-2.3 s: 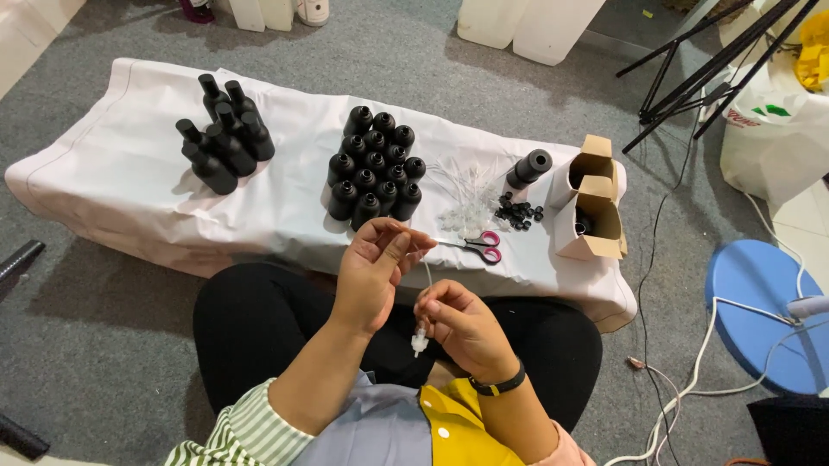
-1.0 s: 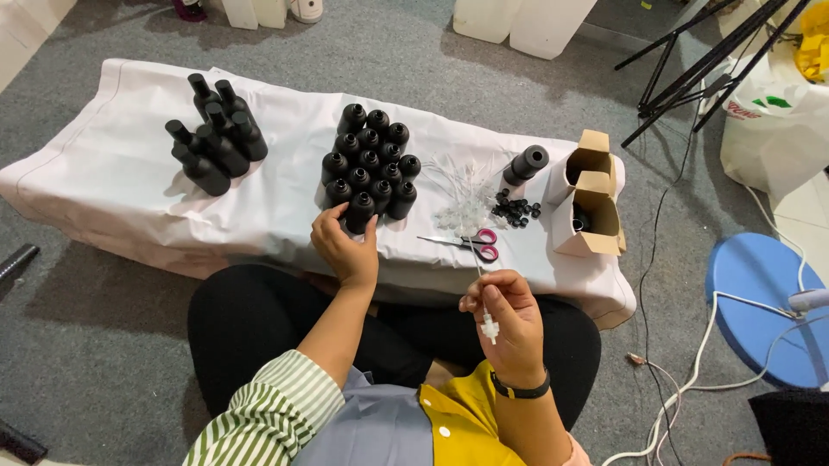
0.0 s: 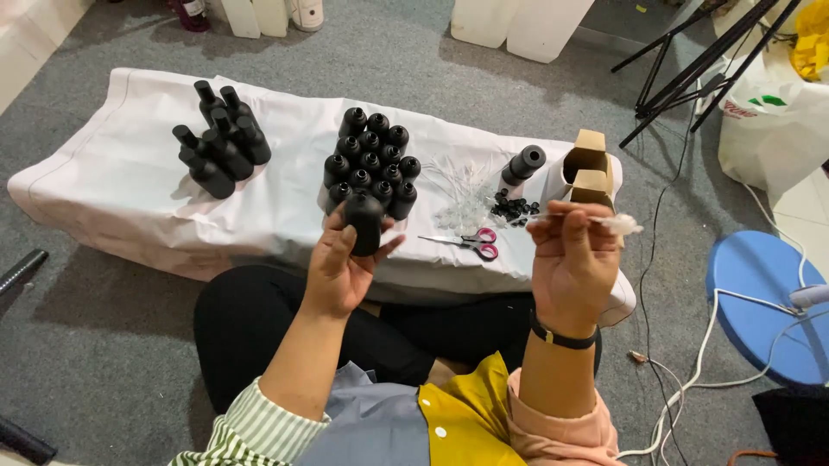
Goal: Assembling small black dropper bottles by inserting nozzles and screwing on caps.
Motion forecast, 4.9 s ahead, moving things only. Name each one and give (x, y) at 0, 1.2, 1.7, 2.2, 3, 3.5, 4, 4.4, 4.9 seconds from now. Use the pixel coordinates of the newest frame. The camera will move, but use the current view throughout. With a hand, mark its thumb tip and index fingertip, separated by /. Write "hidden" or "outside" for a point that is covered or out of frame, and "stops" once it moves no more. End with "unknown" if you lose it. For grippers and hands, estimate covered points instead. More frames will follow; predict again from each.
small black bottle: (364, 223) (398, 247) (403, 252) (402, 252) (396, 256) (400, 262) (397, 256) (395, 257) (403, 261)
white pump nozzle with tube: (617, 224) (603, 270) (541, 245) (530, 248) (502, 250) (487, 250) (471, 251) (466, 243) (453, 253)
left hand: (352, 226)/(356, 200) (395, 260)/(400, 220) (405, 265)/(406, 227) (406, 266)/(407, 230) (402, 266)/(403, 235) (406, 272)/(409, 239) (401, 264)/(404, 237) (400, 265)/(403, 236) (410, 269)/(413, 242)
right hand: (584, 218)/(581, 212) (576, 246)/(580, 245) (488, 235)/(535, 220) (502, 241)/(512, 241) (471, 246)/(483, 251) (456, 247)/(469, 251) (488, 249)/(455, 244) (471, 244)/(469, 234) (455, 252)/(452, 244)

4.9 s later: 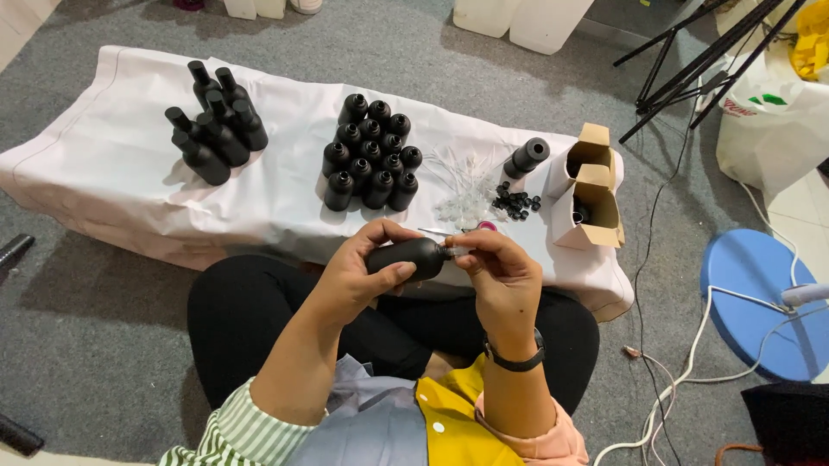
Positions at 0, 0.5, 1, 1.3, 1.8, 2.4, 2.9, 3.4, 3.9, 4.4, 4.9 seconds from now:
small black bottle: (407, 259) (415, 265) (423, 263) (428, 254) (444, 247) (442, 260) (459, 274) (459, 285) (443, 287) stops
white pump nozzle with tube: (457, 251) (456, 253) (457, 245) (452, 228) (461, 220) (449, 224) (461, 239) (452, 252) (441, 244) stops
left hand: (413, 267)/(415, 238) (412, 258)/(420, 243) (414, 250)/(427, 246) (408, 236)/(425, 240) (435, 251)/(416, 242) (452, 233)/(443, 211) (457, 246)/(451, 226) (460, 245)/(458, 236) (435, 239)/(445, 236) (445, 247)/(447, 233) (440, 249)/(432, 241)
right hand: (459, 250)/(456, 241) (456, 252)/(454, 242) (454, 254)/(468, 232) (408, 295)/(461, 227) (424, 280)/(477, 215) (421, 285)/(462, 226) (425, 287)/(477, 240) (426, 299)/(476, 254) (457, 305)/(440, 263) (427, 307)/(453, 258) (424, 308)/(461, 262)

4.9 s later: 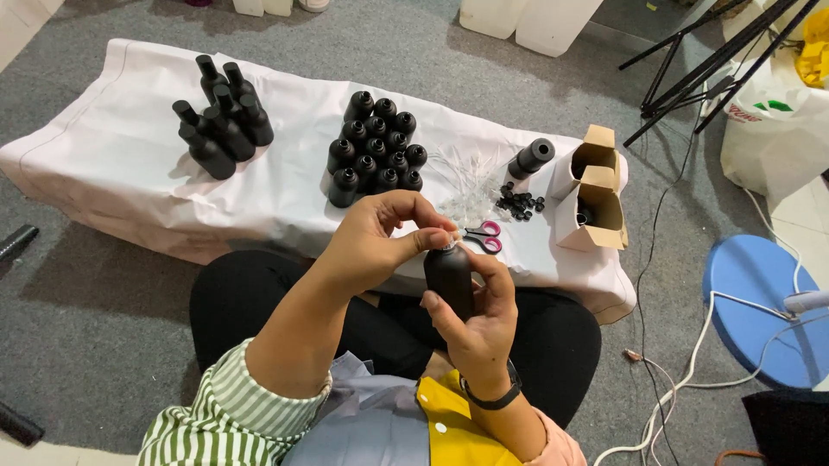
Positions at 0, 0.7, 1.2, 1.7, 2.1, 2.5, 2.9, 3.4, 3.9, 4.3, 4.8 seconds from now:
small black bottle: (448, 281) (449, 283) (449, 283) (449, 284) (447, 277) (448, 264) (448, 265) (447, 261) (437, 248) (426, 260) (425, 274)
white pump nozzle with tube: (448, 241) (452, 242) (454, 244) (452, 244) (456, 235) (462, 233) (458, 228) (457, 223) (442, 209) (454, 225) (454, 245)
left hand: (445, 245)/(437, 237) (442, 249)/(448, 234) (448, 248)/(447, 232) (445, 250)/(450, 237) (445, 240)/(446, 228) (462, 225)/(455, 221) (453, 219)/(457, 226) (446, 214)/(456, 215) (433, 200)/(455, 220) (443, 213)/(449, 232) (450, 218)/(450, 244)
right hand: (428, 304)/(466, 259) (439, 304)/(464, 256) (429, 301)/(467, 259) (436, 303)/(458, 261) (448, 296)/(456, 255) (433, 277)/(470, 244) (438, 277)/(466, 258) (439, 265)/(451, 241) (449, 243)/(455, 242) (470, 227)/(461, 210) (459, 242)/(460, 238)

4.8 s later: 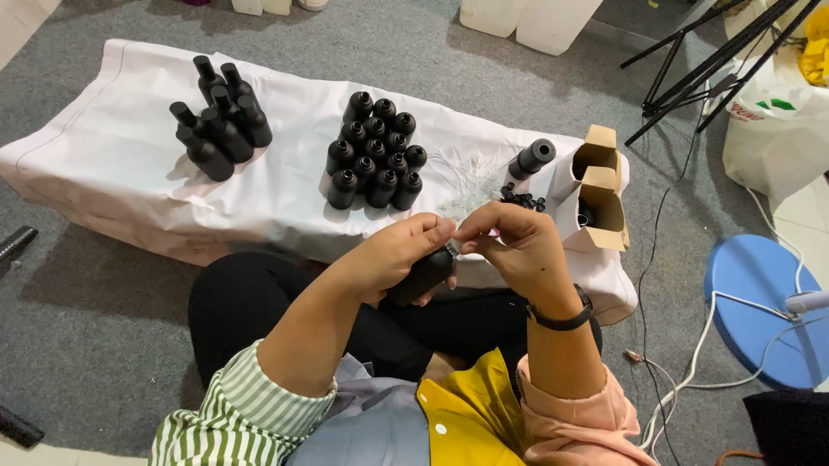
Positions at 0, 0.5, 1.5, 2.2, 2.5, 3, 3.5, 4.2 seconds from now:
small black bottle: (424, 274) (427, 277) (406, 235) (406, 243) (406, 246) (407, 247) (407, 249) (411, 236)
white pump nozzle with tube: (452, 246) (460, 246) (426, 199) (427, 208) (428, 210) (429, 211) (430, 213) (434, 200)
left hand: (448, 219)/(448, 244) (462, 253)/(455, 251) (412, 188)/(438, 201) (411, 198)/(431, 208) (413, 201)/(431, 211) (415, 202)/(432, 213) (419, 203)/(434, 216) (421, 190)/(434, 205)
right hand: (458, 242)/(458, 238) (465, 244)/(468, 239) (583, 169)/(590, 164) (584, 165)/(580, 165) (582, 168)/(581, 161) (595, 160)/(588, 152) (606, 160)/(603, 146) (584, 117)/(577, 97)

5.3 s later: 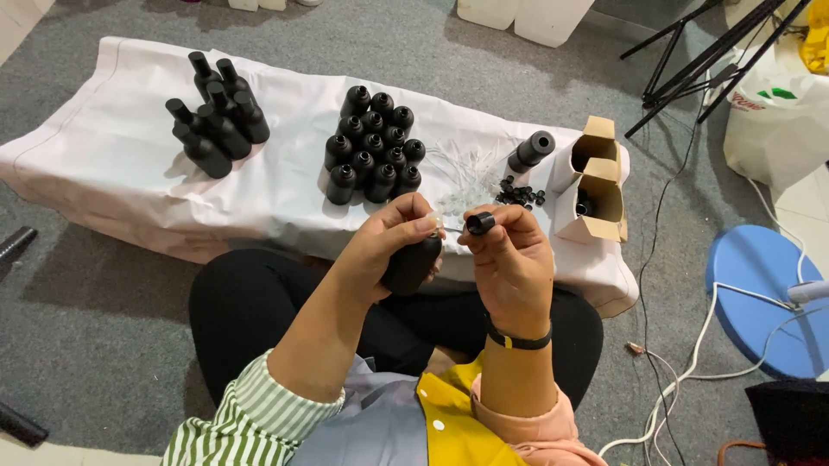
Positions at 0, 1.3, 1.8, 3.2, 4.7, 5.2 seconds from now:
small black bottle: (412, 261) (426, 268) (422, 266) (420, 277) stops
white pump nozzle with tube: (435, 225) (460, 242) (460, 242) (454, 255) (447, 254) hidden
small black collar cap: (479, 224) (478, 217) (471, 218) (464, 232) (454, 246) (448, 245)
left hand: (429, 218)/(428, 225) (441, 276)/(437, 237) (434, 254)/(435, 226) (440, 244)/(444, 254) (437, 242)/(442, 247) (433, 234)/(442, 242)
right hand: (501, 227)/(495, 225) (468, 240)/(478, 218) (466, 243)/(474, 221) (457, 254)/(466, 232) (462, 247)/(464, 234) (450, 242)/(448, 236)

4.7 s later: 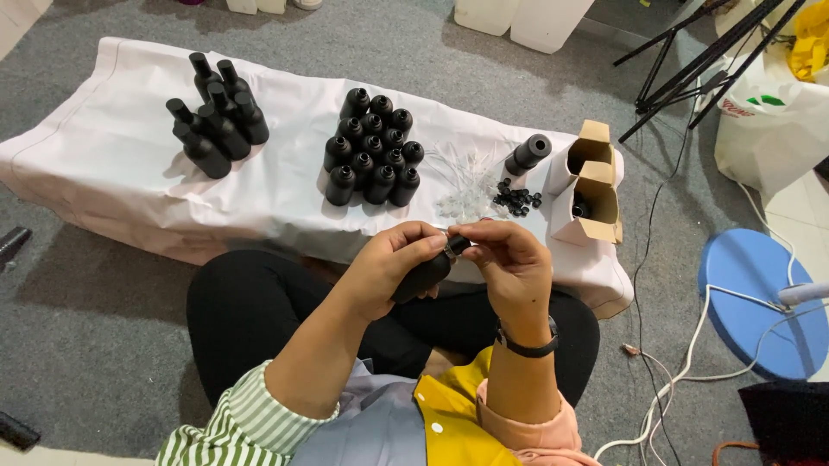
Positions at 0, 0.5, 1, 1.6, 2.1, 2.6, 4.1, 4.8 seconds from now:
small black bottle: (421, 276) (421, 273) (431, 255) (434, 246) (446, 254) (462, 251) (471, 277) (481, 259)
small black collar cap: (457, 245) (451, 244) (455, 216) (444, 200) (451, 208) (465, 208) (481, 226) (480, 213)
left hand: (440, 240)/(445, 246) (437, 232)/(445, 241) (441, 216)/(447, 219) (434, 205)/(434, 206) (453, 205)/(462, 186) (463, 191)/(477, 188) (477, 220)/(493, 246) (479, 230)/(481, 194)
right hand: (465, 245)/(467, 232) (453, 240)/(452, 234) (454, 238)/(490, 183) (425, 260)/(433, 234) (435, 270)/(444, 240) (453, 264)/(462, 231) (487, 279)/(463, 254) (450, 265)/(494, 229)

